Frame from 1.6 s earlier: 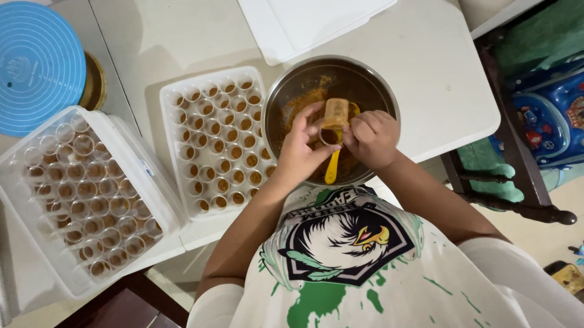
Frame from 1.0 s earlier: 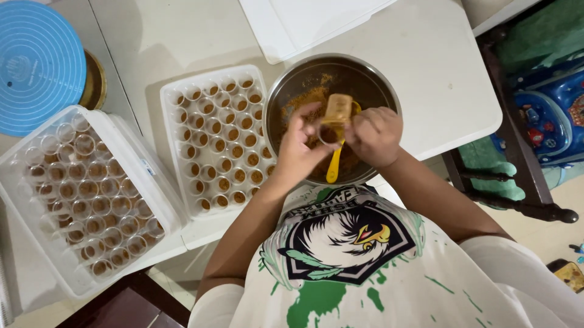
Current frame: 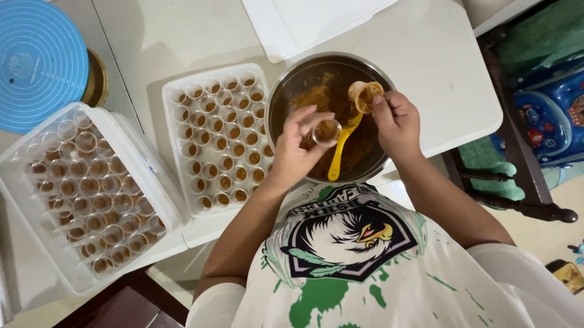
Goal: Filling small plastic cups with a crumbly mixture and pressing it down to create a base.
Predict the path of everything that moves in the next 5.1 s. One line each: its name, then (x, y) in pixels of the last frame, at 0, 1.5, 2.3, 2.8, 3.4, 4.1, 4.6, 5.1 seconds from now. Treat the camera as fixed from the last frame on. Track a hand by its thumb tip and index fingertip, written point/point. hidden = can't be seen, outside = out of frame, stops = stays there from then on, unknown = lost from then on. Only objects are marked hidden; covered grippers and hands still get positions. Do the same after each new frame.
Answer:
small translucent measuring scoop: (366, 96) (326, 126) (369, 111) (353, 103) (350, 102) (347, 101) (355, 108) (355, 108)
small clear plastic cup: (326, 132) (313, 134) (208, 153) stops
left hand: (335, 141)/(316, 108) (329, 141)/(318, 106) (220, 158)/(206, 140) (225, 162)/(203, 145) (221, 173)/(204, 162) (197, 180)/(192, 169) (201, 167)/(200, 165) (206, 158)/(203, 160)
right hand: (377, 100)/(378, 114) (336, 128)/(337, 138) (381, 111)/(379, 118) (362, 101)/(367, 101) (338, 127)/(340, 124) (356, 97)/(360, 96) (365, 108)/(367, 116) (365, 107)/(366, 115)

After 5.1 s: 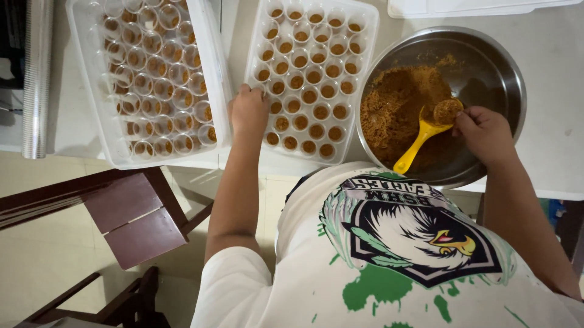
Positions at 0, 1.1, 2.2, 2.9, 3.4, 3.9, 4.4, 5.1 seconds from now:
small translucent measuring scoop: (446, 111) (471, 102) (467, 95) (465, 99) (471, 98) stops
small clear plastic cup: (258, 92) (399, 100) (450, 123) (449, 126) (451, 123) (454, 123) stops
left hand: (265, 97)/(260, 98) (395, 117)/(389, 65) (441, 141)/(444, 112) (439, 143)/(440, 110) (440, 139)/(441, 107) stops
right hand: (459, 116)/(454, 124) (481, 110)/(481, 119) (475, 110)/(475, 119) (469, 114)/(474, 127) (475, 113)/(480, 124) (476, 113)/(481, 125) (485, 112)/(485, 124) (478, 112)/(482, 121)

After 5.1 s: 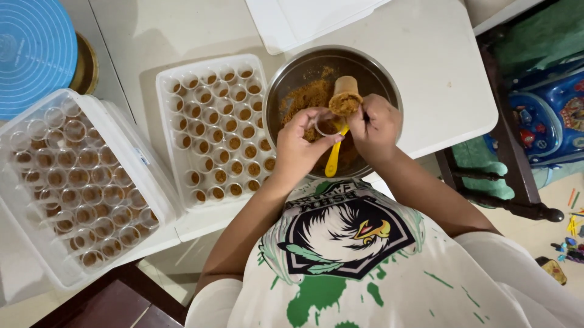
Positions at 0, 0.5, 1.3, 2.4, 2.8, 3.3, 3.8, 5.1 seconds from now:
small translucent measuring scoop: (345, 96) (349, 93) (328, 129) (320, 125) (319, 129) (328, 121) (358, 104) (363, 122)
small clear plastic cup: (330, 124) (329, 125) (310, 136) (304, 134) (304, 137) (306, 133) (261, 133) (196, 159)
left hand: (339, 136)/(328, 113) (340, 135)/(326, 109) (331, 144)/(324, 116) (320, 140)/(315, 114) (320, 142)/(317, 118) (321, 143)/(312, 116) (280, 143)/(261, 116) (211, 175)/(213, 170)
right hand: (355, 105)/(361, 111) (364, 103)/(363, 112) (337, 128)/(344, 132) (323, 143)/(323, 110) (320, 146)/(320, 117) (333, 135)/(332, 106) (357, 112)/(365, 91) (361, 129)/(369, 113)

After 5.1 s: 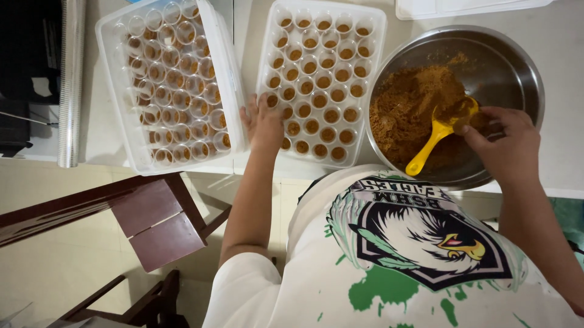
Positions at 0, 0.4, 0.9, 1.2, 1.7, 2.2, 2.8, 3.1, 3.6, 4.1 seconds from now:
small translucent measuring scoop: (470, 123) (475, 124) (486, 117) (481, 115) (456, 117) (442, 120) (444, 106) (452, 104) stops
small clear plastic cup: (286, 112) (279, 109) (341, 93) (426, 99) (466, 122) (448, 123) (456, 116) (449, 114) (462, 117) (473, 119)
left hand: (277, 123)/(280, 118) (287, 118)/(285, 113) (331, 103)/(324, 94) (384, 112)/(385, 100) (426, 125)/(427, 119) (415, 126)/(416, 119) (417, 127)/(416, 83) (416, 129)/(414, 93) (426, 132)/(420, 100) (428, 136)/(424, 104)
right hand: (465, 129)/(483, 116) (472, 126)/(485, 115) (469, 125)/(494, 95) (461, 121)/(485, 91) (439, 134)/(467, 96) (468, 109)/(441, 100) (462, 105)/(454, 100) (472, 106)/(463, 96) (453, 114)/(472, 93) (450, 118)/(473, 95)

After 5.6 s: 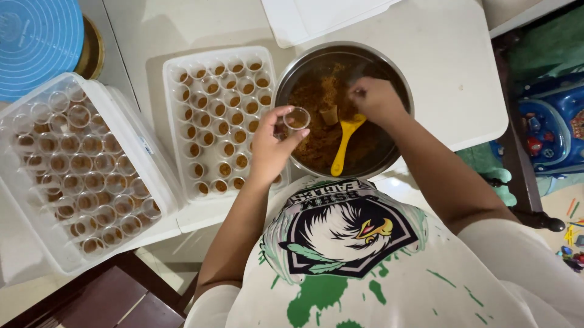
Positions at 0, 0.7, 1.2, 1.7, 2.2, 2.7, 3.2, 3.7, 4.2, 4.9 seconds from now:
small translucent measuring scoop: (331, 113) (327, 93) (347, 73) (336, 96) (328, 100) (335, 96) (343, 91) (346, 89) (343, 97) (341, 102)
small clear plastic cup: (296, 118) (299, 119) (297, 120) (301, 120) (301, 120) (302, 121) (305, 118) (324, 120) (330, 124) (331, 127)
yellow plastic spoon: (345, 139) (345, 139) (345, 139) (345, 139) (345, 139) (331, 147) stops
left hand: (307, 133)/(290, 110) (308, 135)/(297, 113) (306, 133)/(295, 112) (310, 134)/(297, 112) (310, 134)/(298, 111) (311, 134)/(299, 112) (314, 131)/(303, 109) (333, 135)/(322, 112) (337, 139)/(329, 116) (339, 141)/(327, 118)
right hand: (351, 96)/(350, 94) (335, 94)/(338, 87) (360, 85)/(365, 95) (349, 116)/(347, 114) (336, 106)/(332, 100) (325, 132)/(327, 130) (352, 93)/(355, 95) (358, 100)/(364, 103) (352, 107)/(360, 113) (351, 112)/(359, 117)

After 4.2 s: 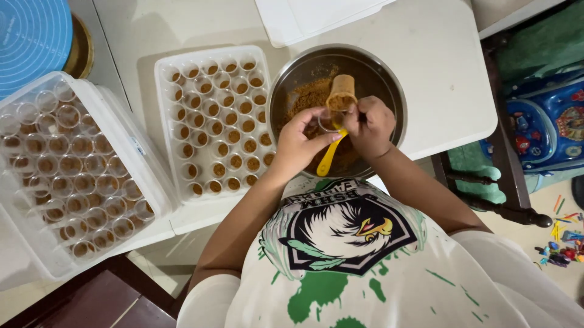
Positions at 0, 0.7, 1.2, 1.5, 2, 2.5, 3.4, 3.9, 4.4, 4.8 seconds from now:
small translucent measuring scoop: (342, 94) (340, 99) (345, 98) (341, 100) (340, 103) (346, 98) (360, 86) (365, 89) (334, 124) (329, 125)
small clear plastic cup: (329, 121) (330, 124) (328, 122) (331, 124) (332, 125) (329, 123) (327, 127) (325, 120) (319, 131) (316, 132)
right hand: (351, 104)/(360, 110) (350, 109)/(359, 114) (353, 110)/(363, 114) (349, 112)/(360, 117) (348, 114)/(358, 118) (354, 111)/(364, 114) (374, 96)/(377, 106) (385, 92)/(384, 97) (346, 123)/(348, 124) (340, 123)/(342, 124)

